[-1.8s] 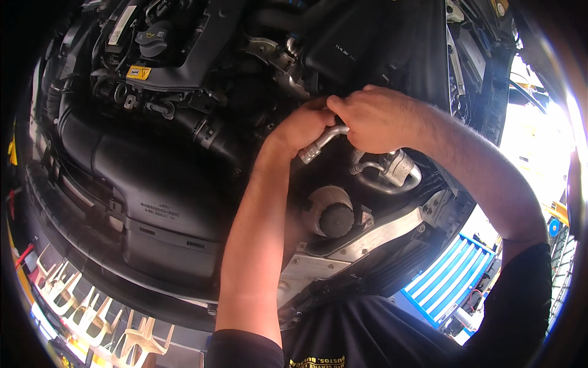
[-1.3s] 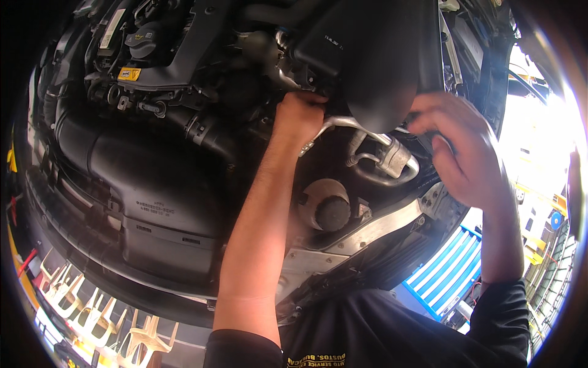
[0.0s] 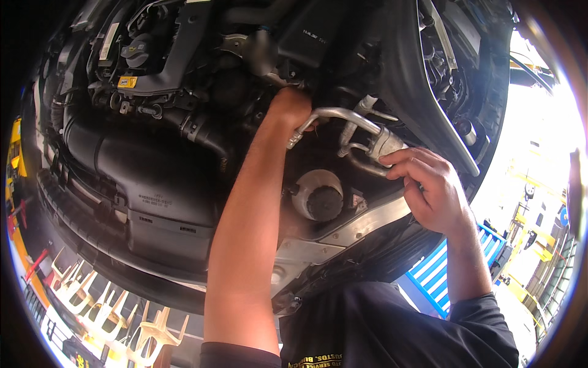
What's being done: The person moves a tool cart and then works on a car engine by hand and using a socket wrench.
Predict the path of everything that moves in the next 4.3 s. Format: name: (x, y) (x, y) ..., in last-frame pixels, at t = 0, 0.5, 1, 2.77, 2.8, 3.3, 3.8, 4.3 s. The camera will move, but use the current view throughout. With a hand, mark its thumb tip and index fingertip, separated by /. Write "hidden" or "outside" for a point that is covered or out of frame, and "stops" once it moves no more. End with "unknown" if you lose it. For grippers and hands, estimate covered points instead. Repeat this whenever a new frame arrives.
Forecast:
left hand: (309, 97)/(316, 103) (311, 100)/(318, 105) (316, 106)/(323, 115) (322, 106)/(317, 108) (322, 108)/(318, 110) (327, 104)/(325, 105) (299, 106)/(294, 108) (342, 159)/(342, 143)
right hand: (414, 182)/(398, 176) (409, 181)/(390, 177) (405, 179)/(386, 174) (406, 187)/(382, 173) (406, 187)/(381, 173) (397, 188)/(373, 175) (399, 187)/(376, 174) (342, 163)/(333, 111)

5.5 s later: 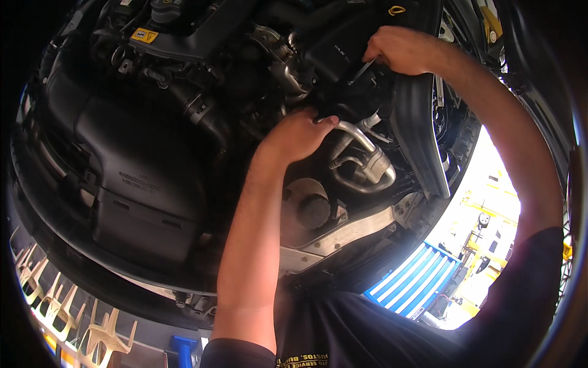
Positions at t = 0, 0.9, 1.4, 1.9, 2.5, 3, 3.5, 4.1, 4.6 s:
left hand: (339, 119)/(315, 109) (356, 119)/(348, 104) (348, 119)/(349, 111) (354, 114)/(349, 102) (352, 116)/(345, 107) (352, 117)/(348, 109) (339, 116)/(335, 115) (329, 107)/(326, 109) (308, 109)/(305, 115)
right hand: (385, 59)/(366, 58) (355, 92)/(374, 82) (341, 85)/(367, 72) (350, 77)/(353, 71) (366, 82)/(371, 77) (381, 101)/(384, 92) (353, 125)/(341, 109) (364, 109)/(348, 98) (428, 174)/(410, 165)

